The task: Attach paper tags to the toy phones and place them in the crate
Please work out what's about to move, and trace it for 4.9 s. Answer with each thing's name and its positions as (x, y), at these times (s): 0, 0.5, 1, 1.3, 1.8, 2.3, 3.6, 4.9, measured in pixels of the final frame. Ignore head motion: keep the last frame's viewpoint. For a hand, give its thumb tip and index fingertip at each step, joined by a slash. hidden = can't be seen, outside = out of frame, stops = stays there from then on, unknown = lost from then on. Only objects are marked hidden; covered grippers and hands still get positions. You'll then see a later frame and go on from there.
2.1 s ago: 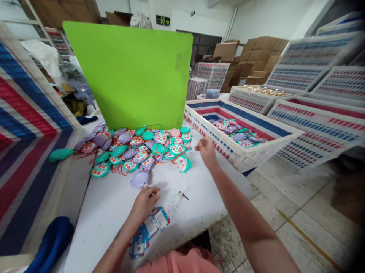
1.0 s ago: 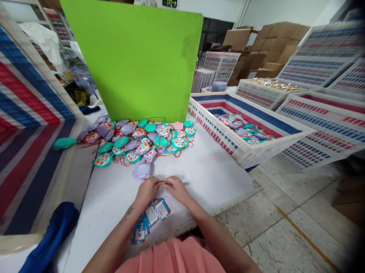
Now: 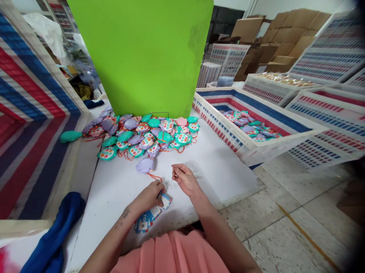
purple toy phone: (146, 165) (146, 165) (146, 165) (146, 165) (146, 165) (146, 165) (175, 176) (174, 169)
single paper tag: (162, 194) (159, 190) (157, 187) (157, 186) (159, 186) (158, 183) (179, 157) hidden
left hand: (163, 202)/(165, 194) (157, 190)/(159, 191) (159, 188)/(161, 188) (159, 187)/(162, 188) (159, 185)/(160, 188) (156, 184)/(158, 187) (171, 183)/(169, 173) (165, 170)/(168, 165)
right hand: (174, 169)/(173, 167) (165, 180)/(165, 180) (163, 185)/(161, 186) (164, 183)/(162, 184) (162, 182)/(160, 182) (160, 186)/(158, 185) (182, 155)/(181, 157) (179, 161)/(178, 162)

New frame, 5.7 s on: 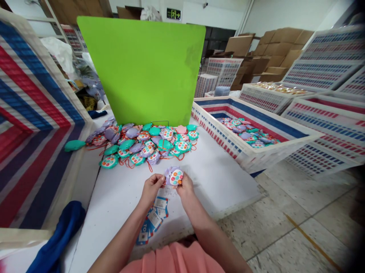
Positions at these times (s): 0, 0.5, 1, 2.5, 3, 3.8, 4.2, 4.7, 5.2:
purple toy phone: (174, 177) (169, 174) (167, 172) (163, 182) (168, 189) (165, 188) (163, 187) (162, 181) (160, 188)
left hand: (165, 178)/(165, 178) (163, 171)/(164, 169) (168, 175)/(166, 167) (165, 183)/(161, 173) (158, 180)/(160, 183) (169, 182)/(170, 183) (166, 177)/(169, 173) (171, 195)/(177, 195) (157, 179)/(158, 179)

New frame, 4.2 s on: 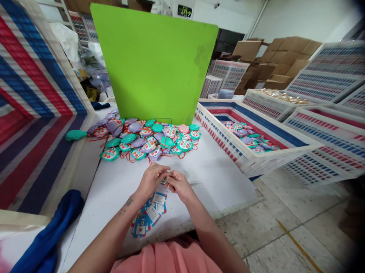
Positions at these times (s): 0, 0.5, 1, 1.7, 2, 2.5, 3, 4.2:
purple toy phone: (164, 183) (164, 176) (162, 183) (162, 182) (163, 183) (166, 177) (191, 189) (202, 269)
left hand: (168, 173)/(171, 170) (172, 191)/(177, 192) (159, 174)/(160, 174) (161, 177)/(163, 177) (160, 180)/(165, 180) (158, 163)/(158, 166) (180, 188)/(183, 179) (207, 267)/(205, 255)
right hand: (166, 176)/(166, 177) (165, 176)/(166, 177) (166, 177)/(163, 178) (165, 177)/(163, 179) (165, 178)/(164, 182) (165, 184)/(164, 164) (195, 197)/(193, 186) (209, 247)/(205, 250)

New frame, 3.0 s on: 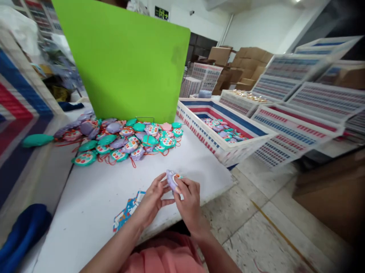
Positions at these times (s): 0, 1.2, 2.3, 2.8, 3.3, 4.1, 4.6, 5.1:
purple toy phone: (173, 181) (188, 257) outside outside (181, 243) (164, 240) (168, 225) (169, 260)
white marker pen: hidden hidden hidden hidden (242, 209) (182, 201) (176, 210) (196, 202)
left hand: (161, 181)/(165, 173) (192, 253)/(190, 242) outside/(207, 270) outside/(194, 252) (189, 251)/(185, 231) (166, 251)/(169, 231) (161, 232)/(166, 226) outside/(178, 263)
right hand: (178, 189)/(174, 178) (194, 234)/(190, 239) (203, 190)/(203, 186) (207, 187)/(205, 185) (255, 212)/(256, 206) (176, 193)/(169, 197) (177, 216)/(174, 211) (188, 198)/(190, 205)

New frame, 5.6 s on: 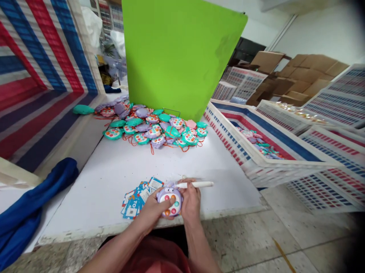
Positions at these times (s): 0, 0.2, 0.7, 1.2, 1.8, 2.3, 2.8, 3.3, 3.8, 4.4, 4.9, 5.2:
white marker pen: (195, 185) (195, 187) (192, 189) (190, 190) (191, 190) (191, 191) (192, 192) (193, 194) (192, 195) (194, 196) stops
right hand: (188, 182)/(185, 184) (185, 184)/(183, 186) (183, 187)/(180, 188) (181, 187)/(179, 189) (181, 189)/(179, 189) (180, 189)/(179, 189) (181, 190)/(179, 190) (181, 191)/(180, 192) stops

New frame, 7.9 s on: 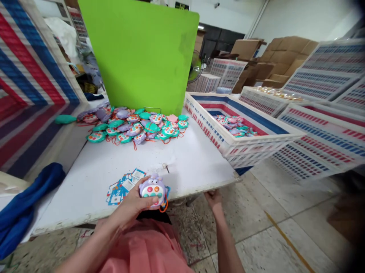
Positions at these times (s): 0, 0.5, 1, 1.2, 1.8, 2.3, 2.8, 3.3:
purple toy phone: (152, 193) (169, 196) (182, 164) (200, 139) hidden hidden hidden hidden
single paper tag: (167, 193) (184, 199) (193, 165) hidden hidden hidden hidden hidden
pile of blue paper tags: (124, 187) (124, 187) (132, 181) (132, 183) (146, 161) (140, 164) (144, 162) (144, 161)
left hand: (159, 197)/(153, 177) (169, 184)/(169, 178) (132, 193)/(133, 176) (129, 193)/(132, 179) (143, 165)/(148, 159) (146, 166)/(148, 166) (141, 161)/(142, 162) (144, 157)/(144, 155)
right hand: (205, 190)/(207, 191) (180, 202)/(172, 188) (185, 162)/(184, 162) (202, 139)/(202, 140) (190, 130)/(191, 128) (150, 171)/(148, 160) (151, 165)/(149, 166) (160, 146)/(162, 148)

